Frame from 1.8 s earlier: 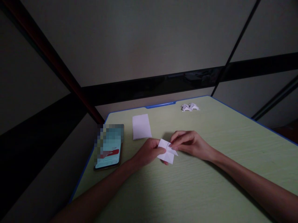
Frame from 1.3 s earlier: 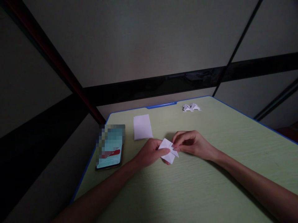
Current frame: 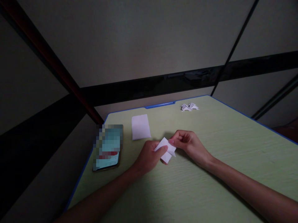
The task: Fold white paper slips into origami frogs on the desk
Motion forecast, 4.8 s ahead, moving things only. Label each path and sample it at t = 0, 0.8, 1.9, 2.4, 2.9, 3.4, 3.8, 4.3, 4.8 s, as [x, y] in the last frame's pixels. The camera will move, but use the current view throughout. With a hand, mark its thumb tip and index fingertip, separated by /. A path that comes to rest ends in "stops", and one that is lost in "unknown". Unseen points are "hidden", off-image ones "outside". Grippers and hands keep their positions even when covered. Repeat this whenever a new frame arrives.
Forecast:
partly folded white paper slip: [166, 151] [166, 157] [167, 151] [175, 157] [172, 153] [167, 143] [170, 142] [166, 145] [166, 148]
left hand: [168, 146]/[169, 156] [169, 155]/[170, 164] [171, 150]/[168, 154] [177, 157]/[172, 160] [176, 153]/[174, 154] [168, 145]/[168, 145] [167, 142]/[165, 148] [168, 144]/[167, 150] [169, 147]/[167, 153]
right hand: [168, 141]/[173, 144] [174, 156]/[176, 162] [166, 145]/[174, 153] [173, 144]/[179, 154] [173, 143]/[179, 153] [170, 139]/[172, 141] [170, 144]/[168, 132] [172, 145]/[170, 138] [172, 143]/[172, 144]

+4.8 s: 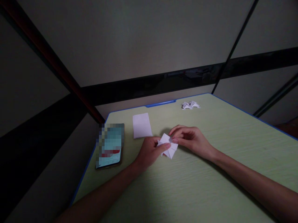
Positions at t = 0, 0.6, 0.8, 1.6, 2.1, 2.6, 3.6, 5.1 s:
partly folded white paper slip: [168, 146] [167, 144] [167, 144] [168, 147] [170, 150] [167, 146] [165, 140] [162, 139]
left hand: [171, 144]/[168, 151] [170, 142]/[168, 150] [171, 142]/[168, 150] [170, 145]/[169, 152] [170, 147]/[168, 154] [168, 143]/[168, 150] [168, 142]/[168, 145] [166, 138]/[167, 141]
right hand: [173, 141]/[173, 142] [171, 138]/[171, 139] [172, 139]/[172, 139] [170, 147]/[177, 152] [175, 147]/[182, 154] [176, 143]/[179, 150] [169, 144]/[173, 140] [171, 140]/[174, 144]

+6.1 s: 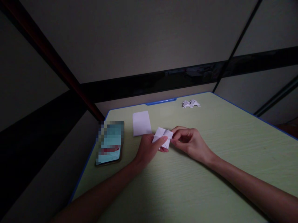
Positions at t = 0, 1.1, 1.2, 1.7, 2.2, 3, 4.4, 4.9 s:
partly folded white paper slip: [163, 138] [164, 143] [164, 144] [164, 143] [165, 144] [166, 145] stops
left hand: [168, 137]/[169, 142] [168, 144]/[169, 148] [168, 144]/[169, 149] [167, 143]/[169, 147] [170, 144]/[170, 149] [170, 145]/[169, 147] [153, 141]/[162, 134] [164, 150]/[166, 155]
right hand: [171, 142]/[174, 146] [168, 145]/[175, 149] [168, 145]/[175, 149] [167, 145]/[175, 147] [171, 145]/[175, 152] [170, 148]/[175, 153] [168, 153]/[167, 155] [170, 156]/[167, 158]

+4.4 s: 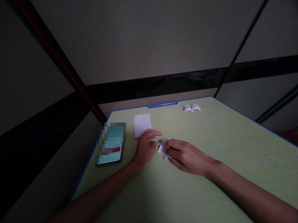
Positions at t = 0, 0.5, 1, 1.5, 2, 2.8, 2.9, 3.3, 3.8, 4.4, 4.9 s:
partly folded white paper slip: [164, 149] [166, 151] [166, 150] [166, 150] [166, 150] [168, 149] [167, 149] [167, 147] [167, 147] [166, 146] [168, 141]
left hand: [154, 144]/[163, 137] [164, 153]/[166, 158] [165, 152]/[166, 158] [164, 151]/[164, 158] [163, 151]/[164, 156] [164, 152]/[169, 159] [163, 152]/[170, 159] [166, 159]/[172, 156] [162, 159]/[171, 156] [161, 162]/[172, 158] [168, 165]/[177, 151]
right hand: [169, 156]/[167, 158] [170, 159]/[167, 161] [172, 152]/[168, 156] [171, 151]/[171, 156] [170, 151]/[170, 154] [171, 150]/[170, 153] [171, 149]/[170, 153] [171, 148]/[170, 151] [172, 146]/[170, 149] [173, 146]/[170, 148] [173, 143]/[174, 143]

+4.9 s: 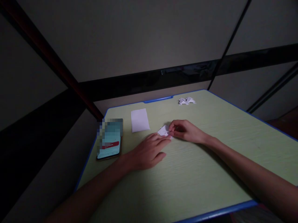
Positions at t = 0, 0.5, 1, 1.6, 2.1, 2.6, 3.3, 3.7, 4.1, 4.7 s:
left hand: [165, 154]/[173, 141] [162, 149]/[171, 138] [159, 146]/[166, 135] [157, 142]/[164, 137] [157, 142]/[165, 136] [163, 147]/[169, 136] [169, 153]/[170, 139] [169, 153]/[170, 140] [168, 154]/[170, 138] [167, 154]/[170, 138]
right hand: [170, 135]/[170, 134] [171, 136]/[169, 136] [172, 138]/[167, 139] [171, 142]/[170, 143] [172, 140]/[171, 143] [171, 134]/[170, 130] [171, 135]/[171, 134] [171, 135]/[171, 133] [173, 133]/[170, 128] [173, 134]/[169, 128]

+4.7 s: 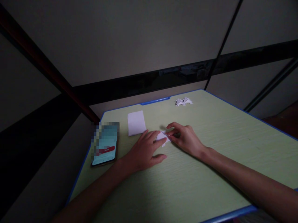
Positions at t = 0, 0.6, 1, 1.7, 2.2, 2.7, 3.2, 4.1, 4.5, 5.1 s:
right hand: [170, 136]/[165, 131] [168, 138]/[167, 139] [169, 138]/[169, 139] [170, 138]/[171, 139] [172, 139]/[171, 141] [172, 138]/[170, 139] [171, 139]/[170, 141] [177, 138]/[168, 136] [176, 138]/[165, 134] [179, 139]/[173, 140]

